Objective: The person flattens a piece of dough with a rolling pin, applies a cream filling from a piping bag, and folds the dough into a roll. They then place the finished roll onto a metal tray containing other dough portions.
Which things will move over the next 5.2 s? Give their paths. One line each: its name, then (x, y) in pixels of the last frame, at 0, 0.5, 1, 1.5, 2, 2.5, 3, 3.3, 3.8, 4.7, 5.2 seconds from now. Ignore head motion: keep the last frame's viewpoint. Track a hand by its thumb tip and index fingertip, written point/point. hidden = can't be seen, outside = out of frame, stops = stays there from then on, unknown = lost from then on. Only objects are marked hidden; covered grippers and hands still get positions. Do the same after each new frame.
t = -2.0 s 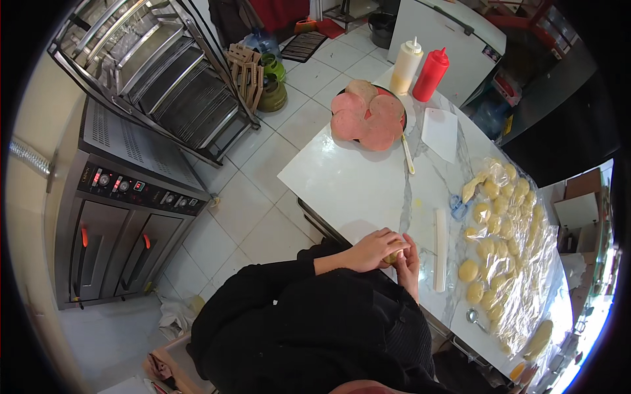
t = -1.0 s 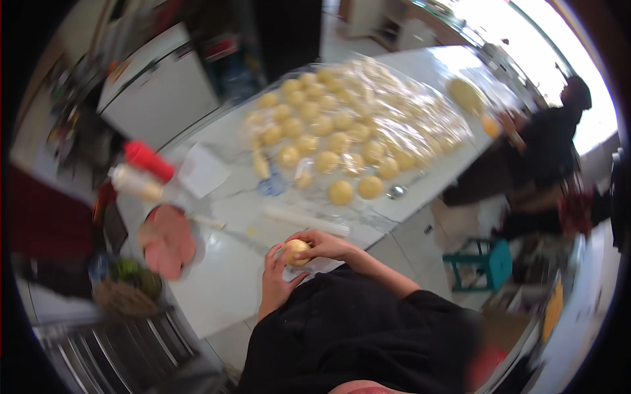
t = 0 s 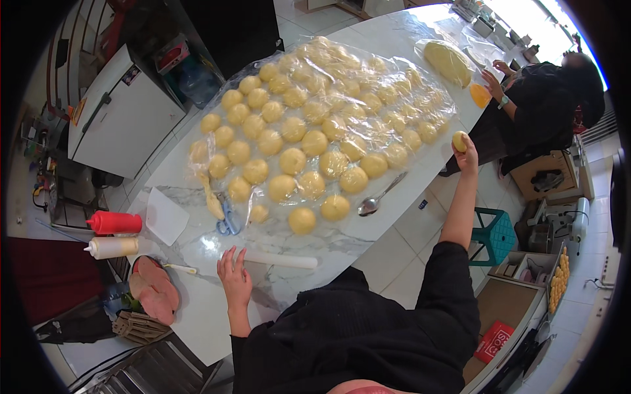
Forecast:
shaped yellow dough ball: (459, 142) (455, 115) stops
yellow dough piece: (378, 65) (378, 65) (378, 65) (378, 65) (378, 65) (377, 67) (454, 44) (477, 90) (358, 205) (290, 272) (244, 295)
white rolling pin: (274, 259) (271, 256) (272, 254) (272, 253) (272, 257) (266, 273) (238, 270) (233, 280) (242, 291) (224, 308) (207, 313)
left hand: (243, 272)/(243, 250) (252, 264)/(251, 253) (251, 265)/(248, 253) (253, 263)/(250, 252) (255, 267)/(251, 258) (247, 274)/(243, 273) (228, 275)/(227, 279) (226, 282)/(223, 286) (238, 286)/(233, 289) (241, 310)/(241, 314) (225, 325)/(213, 324)
right hand: (463, 134)/(461, 133) (457, 110)/(453, 110) (449, 111)/(446, 114) (456, 118)/(469, 117) (389, 58)/(386, 49) (385, 75)/(374, 61) (464, 41)/(456, 37) (491, 88)/(473, 67) (364, 181)/(351, 184) (290, 289)/(277, 266) (253, 307)/(227, 292)

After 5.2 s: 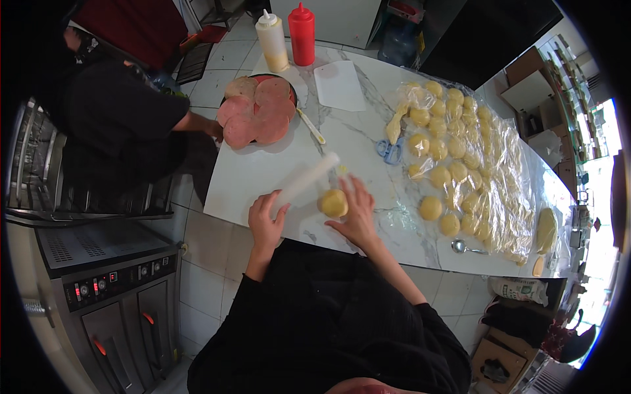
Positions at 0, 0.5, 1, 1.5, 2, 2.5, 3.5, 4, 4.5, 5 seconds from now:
white rolling pin: (304, 180) (342, 199) (345, 176) (341, 187) (333, 218) (336, 211) (340, 188) (336, 214) (320, 233) (254, 174)
left hand: (288, 205)/(280, 191) (327, 197)/(329, 173) (324, 157)/(321, 155) (318, 165)/(319, 157) (317, 212)/(316, 186) (319, 208)/(322, 183) (321, 171)/(317, 174) (322, 194)/(319, 170) (293, 232)/(302, 224) (237, 199)/(229, 187)
right hand: (331, 218)/(337, 186) (357, 201)/(369, 178) (367, 163)/(371, 166) (365, 168)/(372, 165) (351, 222)/(360, 200) (357, 215)/(365, 192) (364, 176)/(369, 181) (355, 201)/(369, 180) (343, 192)/(351, 166) (340, 193)/(335, 188)

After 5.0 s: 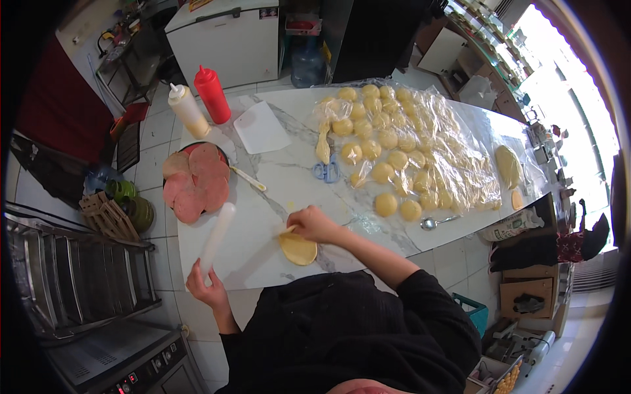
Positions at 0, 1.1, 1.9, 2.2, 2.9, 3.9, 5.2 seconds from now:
yellow dough piece: (298, 245) (296, 226) (292, 233) (292, 233) (292, 233) (295, 234) (273, 220)
white rolling pin: (216, 239) (211, 230) (303, 233) (295, 206) (295, 216) (332, 209) (302, 219)
left hand: (210, 267)/(199, 260) (207, 256)/(193, 250) (281, 240)/(276, 217) (268, 186)/(257, 165) (269, 204)/(266, 193) (289, 228)/(286, 208) (293, 215)/(278, 197)
right hand: (297, 228)/(292, 225) (304, 223)/(290, 200) (316, 229)/(316, 209) (304, 180)/(311, 164) (301, 195)/(306, 187) (348, 233)/(355, 218) (355, 259)/(358, 236)

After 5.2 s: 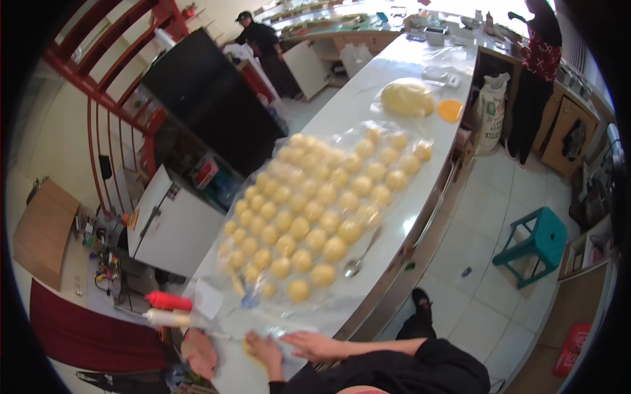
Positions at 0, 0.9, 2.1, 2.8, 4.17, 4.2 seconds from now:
yellow dough piece: (252, 352) (250, 359) (271, 352) (268, 351) (275, 349) (275, 348)
white rolling pin: (279, 334) (269, 339) (258, 328) (261, 311) stops
left hand: (266, 338)/(250, 333) (276, 350)/(260, 358) (265, 347)/(249, 338) (262, 349)/(246, 341) (266, 343)/(252, 334) (267, 341)/(251, 333)
right hand: (294, 354)/(282, 338) (370, 283)/(359, 284) (273, 344)/(264, 333) (259, 352)/(249, 331) (260, 331)/(252, 320) (252, 321)/(248, 309)

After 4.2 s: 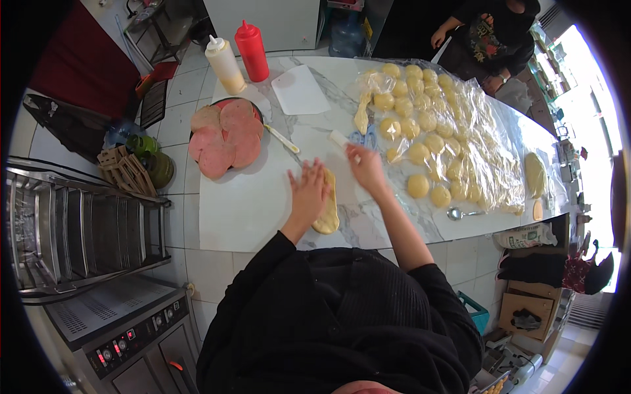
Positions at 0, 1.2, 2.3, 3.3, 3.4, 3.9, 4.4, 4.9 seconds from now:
piping bag of cream: (362, 114) (316, 145) (260, 175) (347, 168) (346, 166) (345, 169) (350, 171) (353, 172)
left hand: (329, 189)/(323, 166) (335, 156)/(329, 138) (244, 142)/(239, 155) (275, 204)/(276, 196) (266, 213)/(268, 204) (271, 221)/(274, 212) stops
right hand: (345, 159)/(349, 145) (313, 172)/(310, 160) (288, 207)/(291, 206) (351, 145)/(343, 170) (348, 145)/(343, 170) (346, 148)/(343, 172) (355, 149)/(352, 172) (360, 149)/(357, 172)

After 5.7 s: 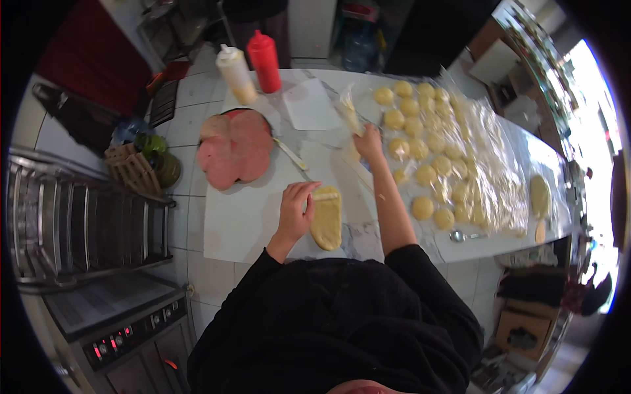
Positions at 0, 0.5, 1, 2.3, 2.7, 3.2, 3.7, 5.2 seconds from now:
white rolling pin: (364, 180) (364, 180) (364, 180) (364, 180) (364, 180) (364, 180) (363, 181) (315, 255)
left hand: (310, 198)/(317, 185) (372, 209)/(371, 196) (352, 179)/(354, 171) (314, 211)/(315, 205) (315, 218)/(315, 213) (312, 213)/(314, 203) (313, 220)/(317, 204) (299, 239)/(293, 218)
right hand: (351, 132)/(364, 121) (333, 126)/(345, 113) (342, 131)/(349, 121) (335, 200)/(333, 197) (333, 214)/(333, 209) (333, 214)/(333, 205) (339, 190)/(337, 179) (326, 254)/(337, 228)

